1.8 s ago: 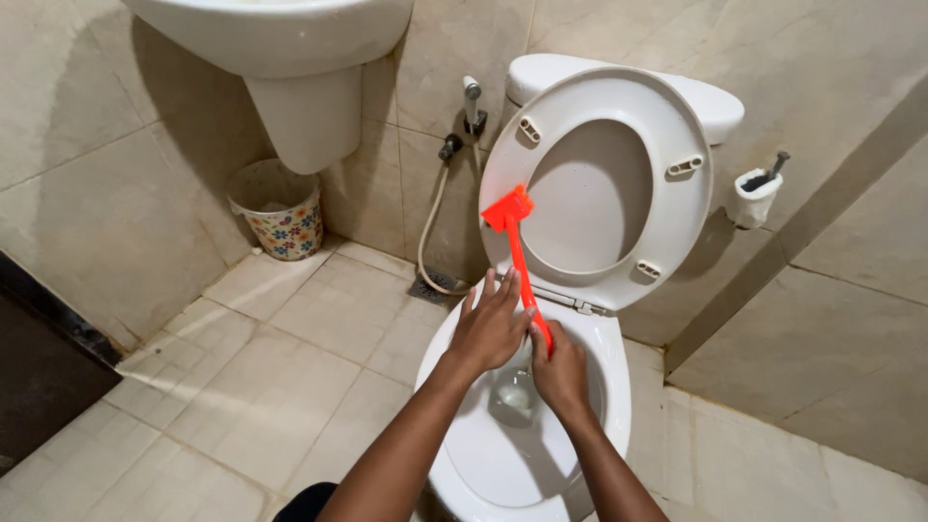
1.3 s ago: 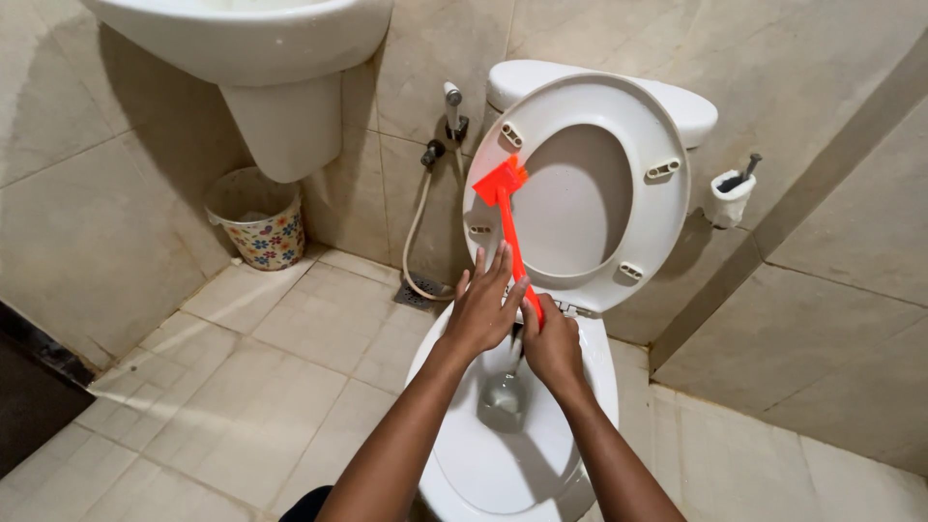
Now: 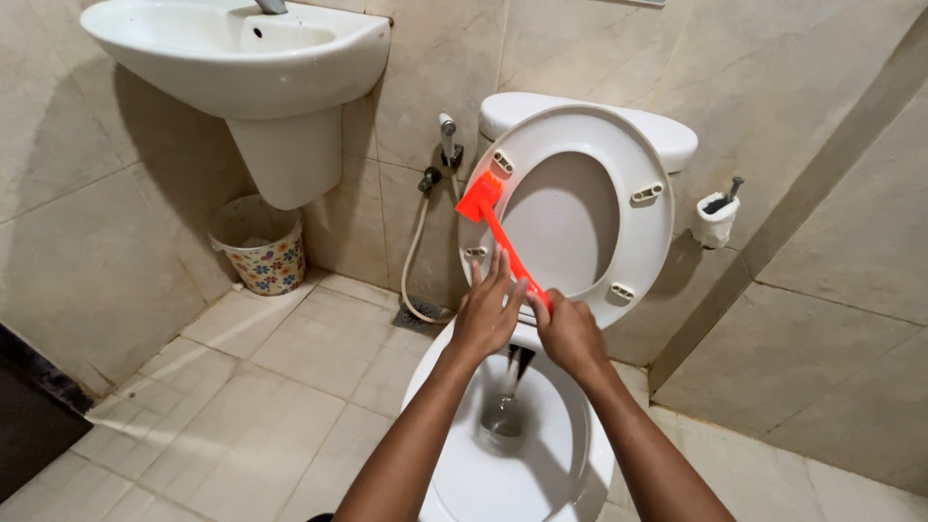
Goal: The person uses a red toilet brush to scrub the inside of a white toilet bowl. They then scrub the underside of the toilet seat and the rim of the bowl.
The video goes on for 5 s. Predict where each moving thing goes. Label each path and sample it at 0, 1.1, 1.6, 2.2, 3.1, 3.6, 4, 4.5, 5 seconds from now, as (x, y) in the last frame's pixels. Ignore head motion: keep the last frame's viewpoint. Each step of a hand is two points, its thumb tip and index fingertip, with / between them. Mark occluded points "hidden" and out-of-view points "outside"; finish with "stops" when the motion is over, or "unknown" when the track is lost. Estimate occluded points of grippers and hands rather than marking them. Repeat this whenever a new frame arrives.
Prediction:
red toilet brush: (502, 239) (505, 245) (537, 200) (612, 207) (552, 206) (547, 211) (536, 200) (602, 201) (627, 226)
left hand: (527, 285)/(504, 251) (528, 292)/(513, 257) (561, 254)/(538, 216) (632, 278)/(615, 228) (564, 266)/(549, 226) (566, 267)/(548, 224) (556, 250)/(535, 215) (628, 264)/(607, 217) (652, 298)/(631, 247)
right hand: (530, 294)/(542, 306) (532, 300)/(540, 313) (559, 264)/(562, 281) (619, 286)/(602, 309) (565, 274)/(564, 296) (569, 272)/(574, 298) (555, 257)/(560, 285) (615, 273)/(602, 303) (631, 305)/(612, 333)

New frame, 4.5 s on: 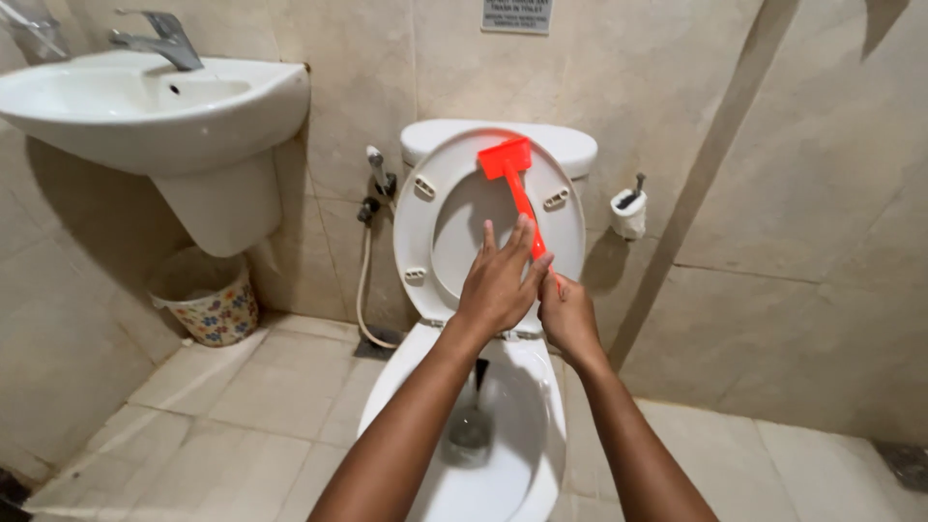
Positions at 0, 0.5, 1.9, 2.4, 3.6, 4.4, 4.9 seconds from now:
red toilet brush: (523, 204) (550, 225) (551, 223) (530, 205) (487, 297) (489, 273) (488, 261)
left hand: (549, 260)/(527, 219) (576, 289)/(554, 243) (578, 285)/(556, 242) (556, 259)/(533, 220) (497, 363)/(482, 331) (498, 348)/(486, 317) (490, 327)/(481, 297)
right hand: (545, 270)/(540, 300) (565, 298)/(552, 328) (577, 287)/(567, 324) (554, 267)/(543, 301) (490, 368)/(476, 366) (483, 355)/(477, 344) (484, 334)/(476, 325)

